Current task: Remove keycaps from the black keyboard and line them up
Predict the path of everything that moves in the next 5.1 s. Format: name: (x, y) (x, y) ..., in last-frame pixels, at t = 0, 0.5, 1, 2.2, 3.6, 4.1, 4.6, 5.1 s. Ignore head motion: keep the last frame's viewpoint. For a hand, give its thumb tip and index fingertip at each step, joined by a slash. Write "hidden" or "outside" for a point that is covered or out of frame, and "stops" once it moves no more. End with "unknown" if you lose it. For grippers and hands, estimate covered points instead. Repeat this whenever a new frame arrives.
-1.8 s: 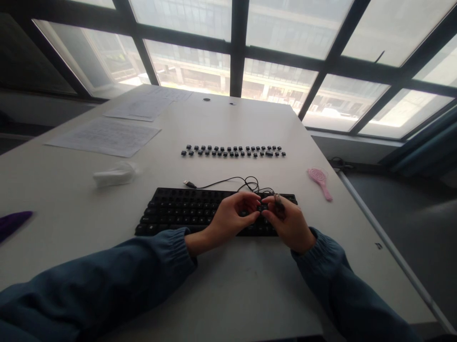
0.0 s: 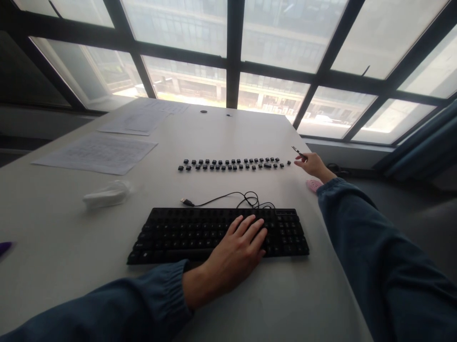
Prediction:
keycap puller: (301, 155) (308, 150) (293, 157) (288, 158) (289, 160) (300, 151) (322, 184) (315, 201)
left hand: (263, 251)/(269, 232) (269, 222)/(267, 212) (255, 237)/(257, 240) (253, 231)/(256, 235) (253, 233)/(256, 238) (253, 232)/(256, 232) (223, 264)/(231, 262) (215, 256)/(225, 243)
right hand: (295, 161)/(296, 160) (305, 157)/(300, 158) (288, 165)/(289, 164) (288, 169)/(287, 166) (288, 169)/(286, 166) (296, 153)/(293, 158) (314, 185)/(308, 180) (302, 199)/(299, 196)

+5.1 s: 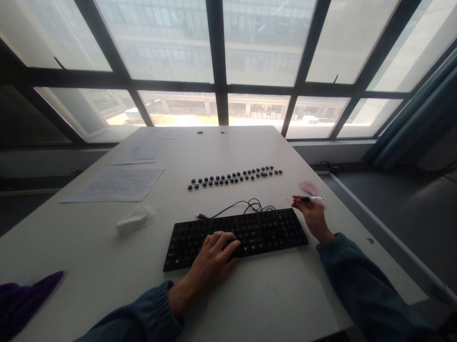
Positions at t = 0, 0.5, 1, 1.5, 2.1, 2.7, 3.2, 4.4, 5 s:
keycap puller: (306, 199) (312, 198) (289, 201) (285, 205) (287, 202) (285, 210) (286, 203) (290, 205) (289, 219)
left hand: (232, 255)/(240, 244) (240, 239)/(245, 230) (257, 232)/(259, 231) (252, 236)/(263, 227) (255, 239)/(265, 225) (256, 241)/(265, 226) (274, 241)/(274, 216) (273, 221)/(271, 211) (271, 222)/(273, 219)
right hand: (296, 199)/(294, 197) (300, 198)/(297, 198) (284, 204)/(280, 209) (281, 206)/(277, 210) (281, 203)/(284, 209) (283, 211)/(278, 212) (282, 205)/(280, 207) (281, 209)/(279, 210) (277, 223)/(274, 220)

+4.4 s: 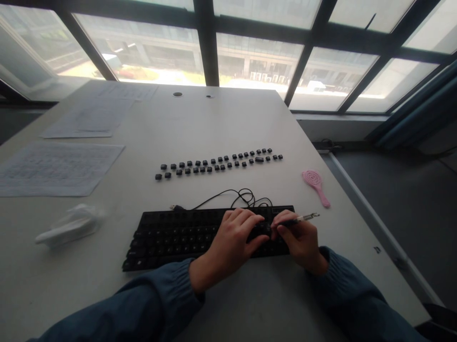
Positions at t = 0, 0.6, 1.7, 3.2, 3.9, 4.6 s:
keycap puller: (293, 221) (290, 243) (282, 285) (326, 199) (298, 208) (293, 208)
black keycap: (267, 228) (264, 235) (247, 229) (287, 156) stops
left hand: (266, 237)/(265, 222) (264, 239)/(267, 233) (250, 234)/(251, 231) (296, 178)/(294, 178) (283, 213)/(282, 217) (265, 248)/(269, 222)
right hand: (280, 226)/(276, 227) (272, 244)/(268, 243) (274, 270)/(267, 279) (313, 201)/(311, 201) (292, 212)/(289, 214) (288, 212)/(287, 217)

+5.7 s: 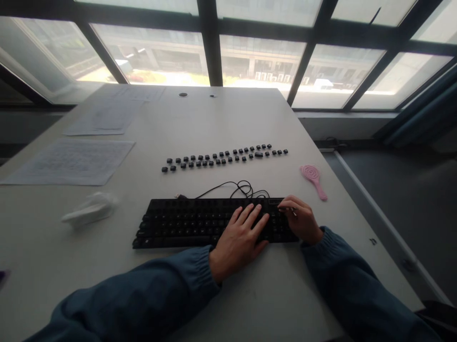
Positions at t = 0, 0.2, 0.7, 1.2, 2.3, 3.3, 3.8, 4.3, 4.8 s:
keycap puller: (287, 209) (288, 210) (305, 196) (289, 213) (300, 231) (330, 195) (318, 189) (296, 198) (295, 200)
black keycap: hidden hidden (285, 206) (271, 219) (256, 168) (285, 154) (292, 150) stops
left hand: (267, 242)/(269, 216) (267, 243)/(270, 217) (267, 243)/(270, 217) (268, 226)/(276, 213) (261, 179)/(260, 168) (291, 155)/(295, 143) (298, 186)/(300, 188) (283, 204)/(282, 207) (282, 205)/(281, 208)
right hand: (285, 207)/(280, 211) (284, 209)/(280, 212) (293, 198)/(293, 202) (279, 216)/(276, 218) (282, 232)/(280, 233) (318, 194)/(314, 193) (308, 192)/(304, 193) (293, 202)/(289, 206) (290, 205)/(289, 210)

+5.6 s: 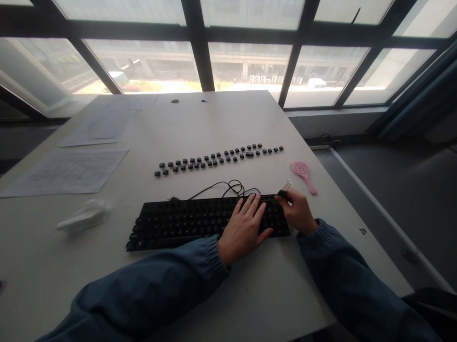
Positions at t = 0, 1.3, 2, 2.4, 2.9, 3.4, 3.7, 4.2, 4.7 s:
keycap puller: (284, 193) (288, 194) (286, 206) (288, 210) (288, 206) (326, 177) (308, 178) (294, 190) (289, 196)
black keycap: hidden (271, 205) (267, 213) (255, 212) (281, 137) (286, 145) (288, 148) stops
left hand: (271, 230)/(267, 204) (273, 228)/(266, 198) (271, 217)/(270, 214) (258, 219)/(256, 213) (280, 141)/(281, 137) (288, 151)/(290, 145) (294, 143)/(292, 138) (259, 229)/(263, 225) (242, 237)/(252, 228)
right hand: (277, 196)/(277, 202) (278, 198)/(277, 203) (275, 211)/(271, 214) (276, 216)/(271, 218) (279, 210)/(275, 213) (315, 178)/(308, 181) (298, 181)/(295, 183) (288, 193)/(287, 196) (281, 200)/(280, 203)

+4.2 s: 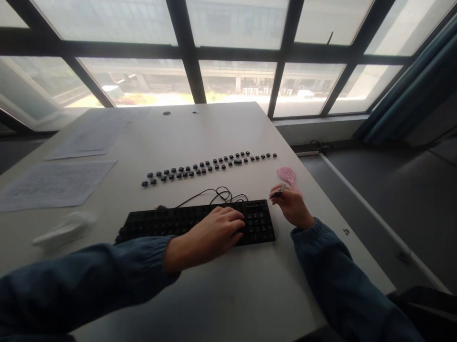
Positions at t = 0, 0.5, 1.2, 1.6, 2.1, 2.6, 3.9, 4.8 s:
keycap puller: (277, 194) (273, 200) (274, 195) (269, 220) (276, 203) (263, 246) (280, 208) (283, 202)
black keycap: hidden hidden hidden hidden (254, 208) (239, 237) (285, 149) (279, 156)
left hand: (243, 234)/(248, 229) (228, 243)/(238, 234) (230, 246)/(242, 231) (231, 246)/(242, 232) (232, 248)/(241, 227) (241, 244)/(245, 235) (280, 156)/(285, 147) (160, 184)/(167, 179)
right hand: (272, 197)/(271, 200) (266, 204)/(265, 207) (267, 199)/(268, 204) (267, 213)/(258, 217) (265, 206)/(262, 207) (250, 249)/(243, 248) (271, 208)/(267, 207) (271, 205)/(270, 204)

